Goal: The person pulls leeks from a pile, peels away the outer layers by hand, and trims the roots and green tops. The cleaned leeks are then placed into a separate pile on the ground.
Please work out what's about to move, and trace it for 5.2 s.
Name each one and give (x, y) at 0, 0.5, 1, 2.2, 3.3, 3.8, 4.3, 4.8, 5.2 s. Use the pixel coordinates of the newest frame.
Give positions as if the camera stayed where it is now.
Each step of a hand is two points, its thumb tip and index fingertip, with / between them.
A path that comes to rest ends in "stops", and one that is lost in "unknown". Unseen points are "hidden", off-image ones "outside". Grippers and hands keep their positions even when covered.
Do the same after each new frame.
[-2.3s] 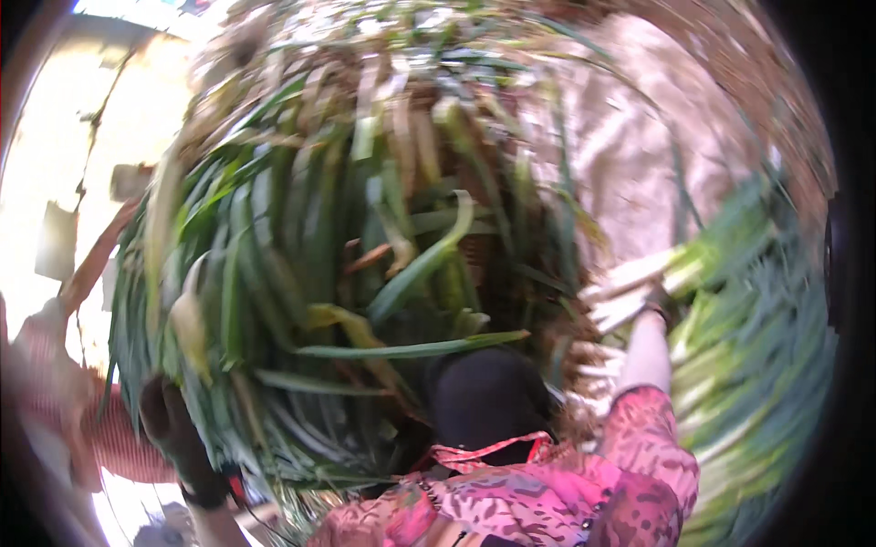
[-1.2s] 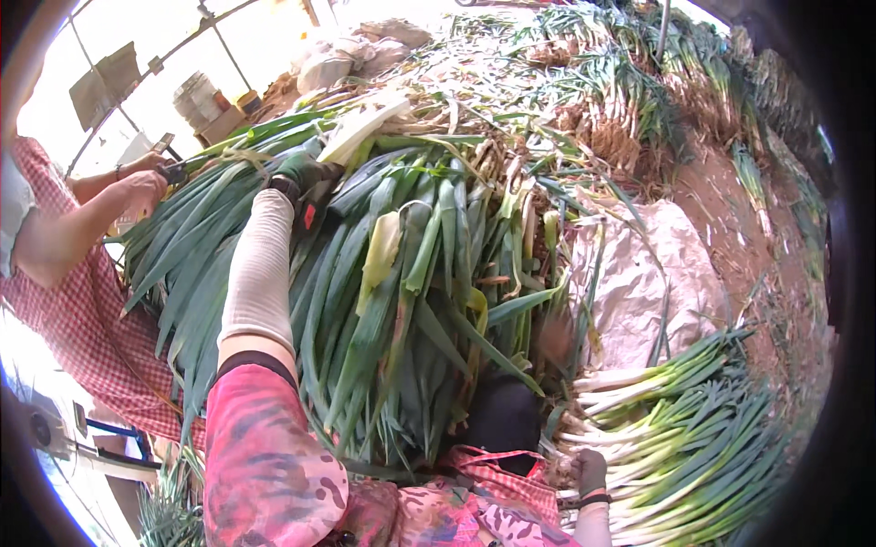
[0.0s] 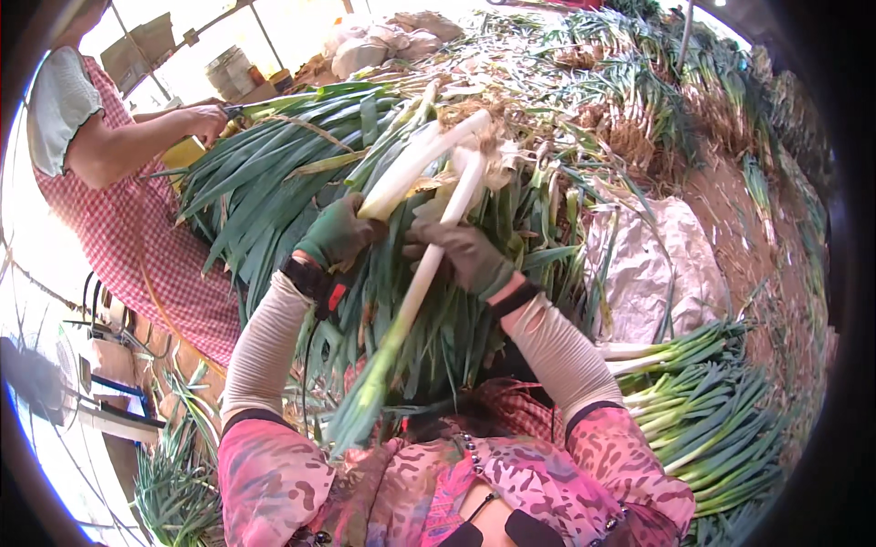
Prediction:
bunch of leeks: (394, 232) (403, 235) (428, 233) (388, 260) (348, 244) (330, 250) (344, 251) (379, 248) (397, 247)
dry leek skins: hidden hidden hidden (514, 226) (467, 292) (675, 308) (415, 306) (617, 403) (600, 123)
left hand: (379, 222)/(372, 211) (400, 230)/(394, 214) (426, 233)/(414, 203) (419, 277)/(417, 247) (385, 235)/(391, 205) (343, 237)/(360, 208) (378, 231)/(391, 206) (395, 238)/(392, 233) (408, 252)/(404, 243)
right hand: (438, 219)/(423, 215) (438, 193)/(422, 186) (510, 155)/(488, 148) (552, 194)/(541, 172) (478, 306)/(452, 265) (664, 315)/(663, 316) (398, 342)/(393, 332) (625, 438)/(629, 432) (613, 139)/(611, 121)

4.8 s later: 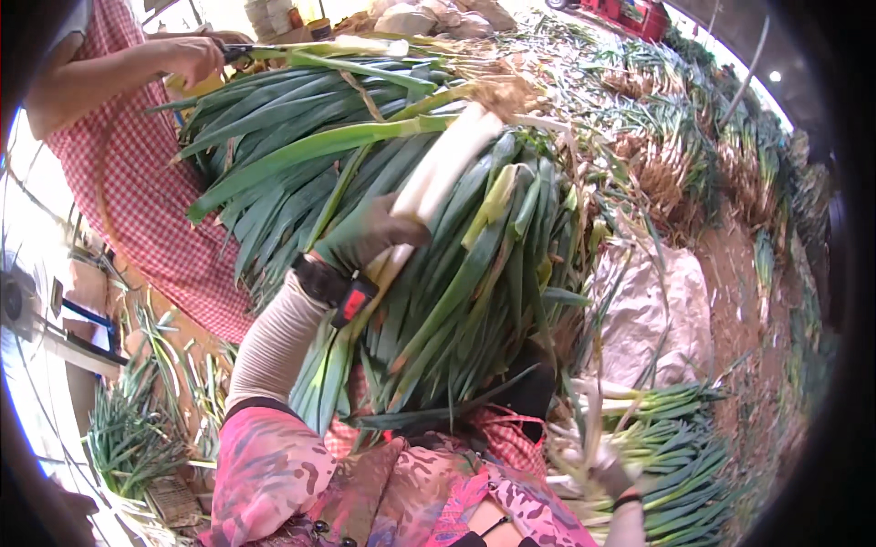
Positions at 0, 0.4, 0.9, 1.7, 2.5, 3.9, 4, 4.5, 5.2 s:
bunch of leeks: (397, 239) (290, 247) (315, 336) (780, 323) (658, 398) (652, 370) stops
dry leek skins: (589, 438) (645, 161) hidden hidden hidden hidden hidden hidden hidden
left hand: (422, 236)/(417, 227) (430, 251)/(423, 237) (457, 255)/(439, 251) (278, 235)/(264, 189) (401, 266)/(404, 238) (220, 67)/(217, 65) (226, 110)/(224, 104) (378, 298)/(376, 280) (442, 273)/(439, 240)
right hand: (589, 473)/(594, 468) (653, 181)/(655, 162) (467, 259)/(412, 219) unknown

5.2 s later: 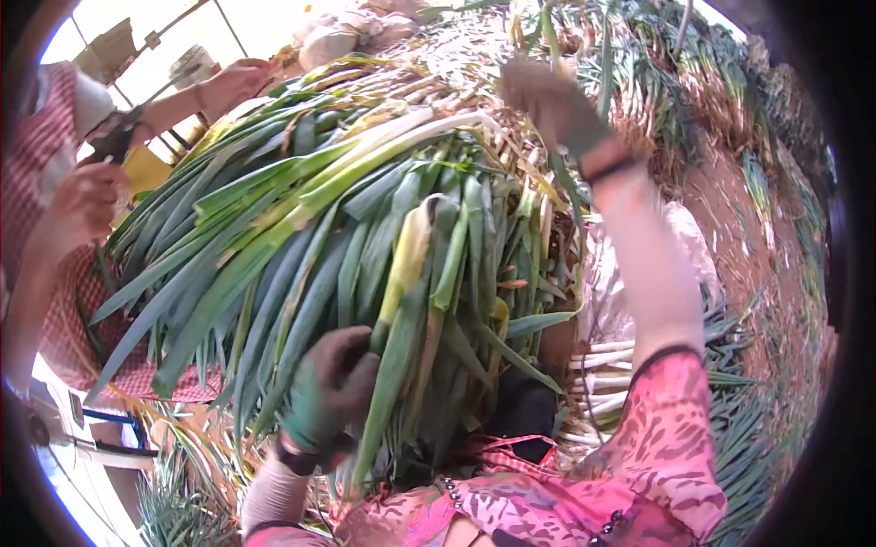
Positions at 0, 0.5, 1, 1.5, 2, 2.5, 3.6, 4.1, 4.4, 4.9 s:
bunch of leeks: (322, 189) (337, 167) (305, 268) (389, 353) (433, 394) (399, 383) (232, 386) (165, 365) (201, 322) (204, 343)
dry leek skins: hidden hidden hidden hidden hidden hidden (605, 255) (362, 488) (605, 377) hidden
left hand: (375, 362)/(363, 328) (335, 192)/(308, 146) (323, 297)/(302, 278) (371, 390)/(366, 374) (400, 404)/(410, 377) (379, 358)/(385, 327) (220, 336)/(222, 309) (136, 276)/(143, 234) (197, 287)/(200, 272) (176, 290)/(203, 280)
right hand: (521, 89)/(512, 83) (588, 447)/(590, 454) (528, 418)/(516, 404) (383, 337)/(373, 328) (461, 364)/(451, 338) (420, 394)/(425, 373) (581, 277)/(560, 269) (396, 496)/(377, 485) (677, 353)/(648, 342) (463, 510)/(472, 486)

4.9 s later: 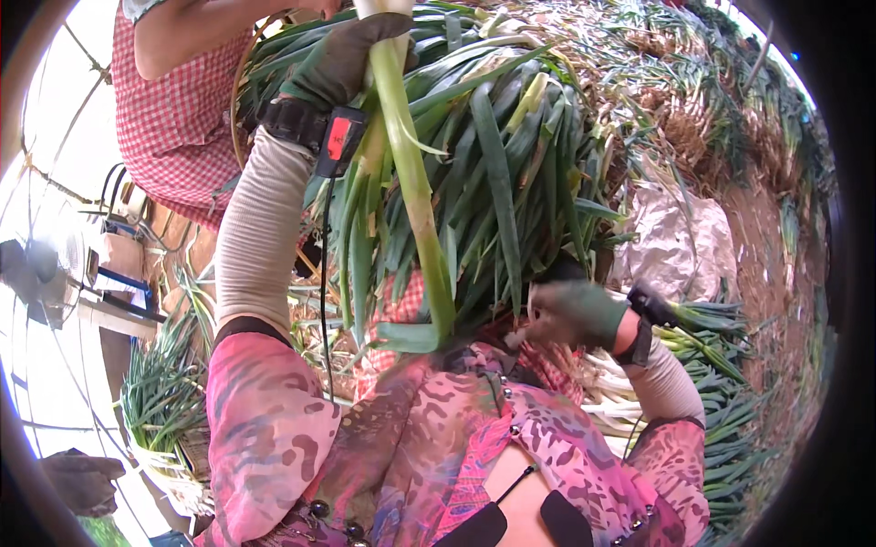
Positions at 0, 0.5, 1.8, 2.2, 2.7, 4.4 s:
bunch of leeks: (385, 75) (437, 82) (462, 122) (475, 130) (491, 134) (673, 328)
left hand: (402, 22)/(407, 36) (459, 43)/(476, 36) (487, 112)/(477, 75) (486, 92)/(491, 96) (484, 91)/(481, 104) (456, 120)/(458, 118)
right hand: (525, 336)/(534, 316) (463, 222)/(476, 195) (483, 205)/(492, 211) (482, 227)/(493, 222) (484, 227)/(493, 223) (656, 333)/(649, 340)

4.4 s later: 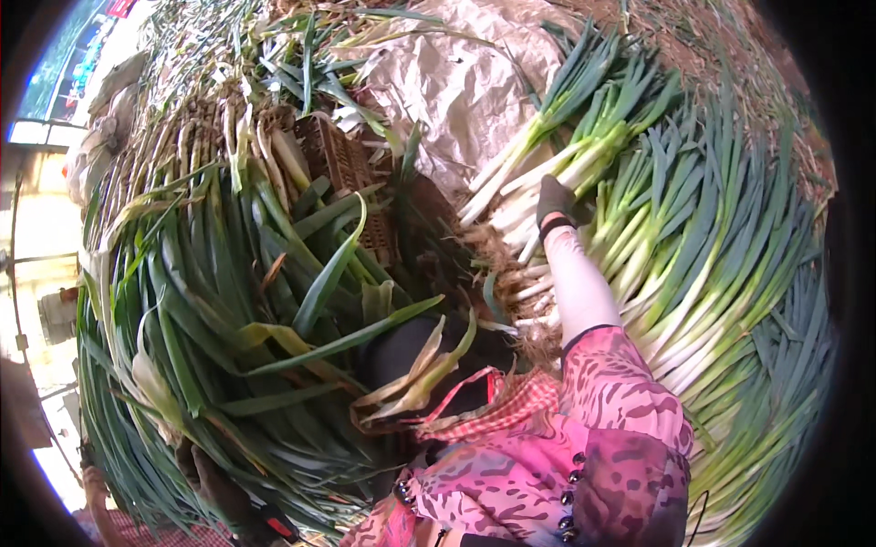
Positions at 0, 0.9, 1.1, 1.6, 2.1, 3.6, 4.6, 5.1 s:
pair of leeks: hidden (129, 354) (129, 354) (155, 369) (233, 469) (247, 451) (258, 490) (267, 506)
left hand: (192, 450)/(189, 430) (221, 440)/(205, 423) (230, 447)/(211, 432) (161, 398)/(159, 391) (284, 531)/(274, 516) (321, 539)/(279, 515) (267, 524)/(248, 499) (271, 531)/(265, 502)
right hand: (556, 170)/(558, 174) (502, 238)/(501, 242) (497, 272)/(495, 276) (513, 319)/(515, 317) (390, 396)/(376, 374) (216, 449)/(219, 456) (145, 450)/(108, 424) (214, 523)/(202, 505)

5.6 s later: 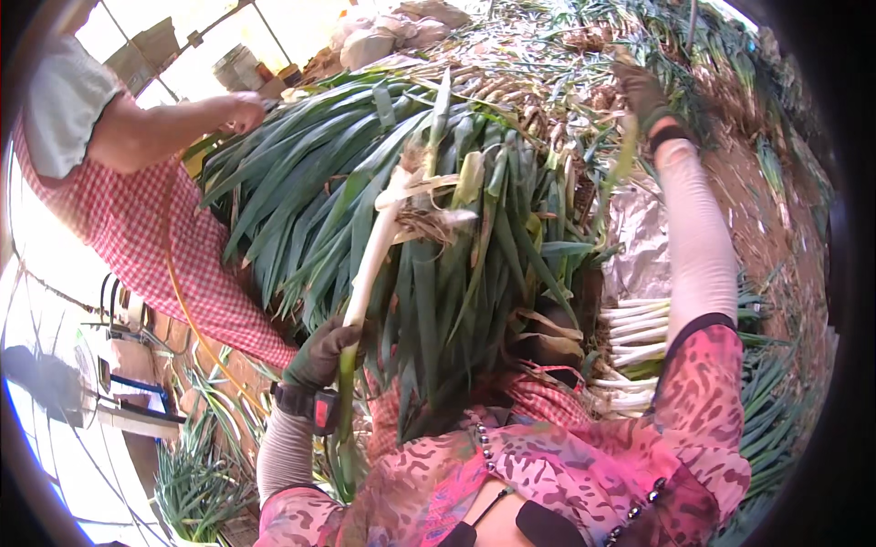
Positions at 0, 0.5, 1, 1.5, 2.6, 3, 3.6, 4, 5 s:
pair of leeks: (352, 335) (371, 324) (372, 317) (402, 297) (561, 272) (618, 265) (591, 268) (751, 215) (662, 359)
left hand: (357, 328)/(372, 332) (374, 318)/(396, 314) (373, 315)/(394, 311) (404, 298)/(423, 290) (555, 320)/(542, 312) (570, 342)/(550, 320) (534, 321)/(543, 299) (458, 284)/(462, 261) (487, 355)/(486, 345)
right hand: (606, 71)/(599, 64) (530, 322)/(526, 316) (470, 188)/(437, 155) (521, 170)/(515, 134) (564, 254)/(560, 257) (631, 239)/(621, 240) (626, 232)/(592, 221) unknown

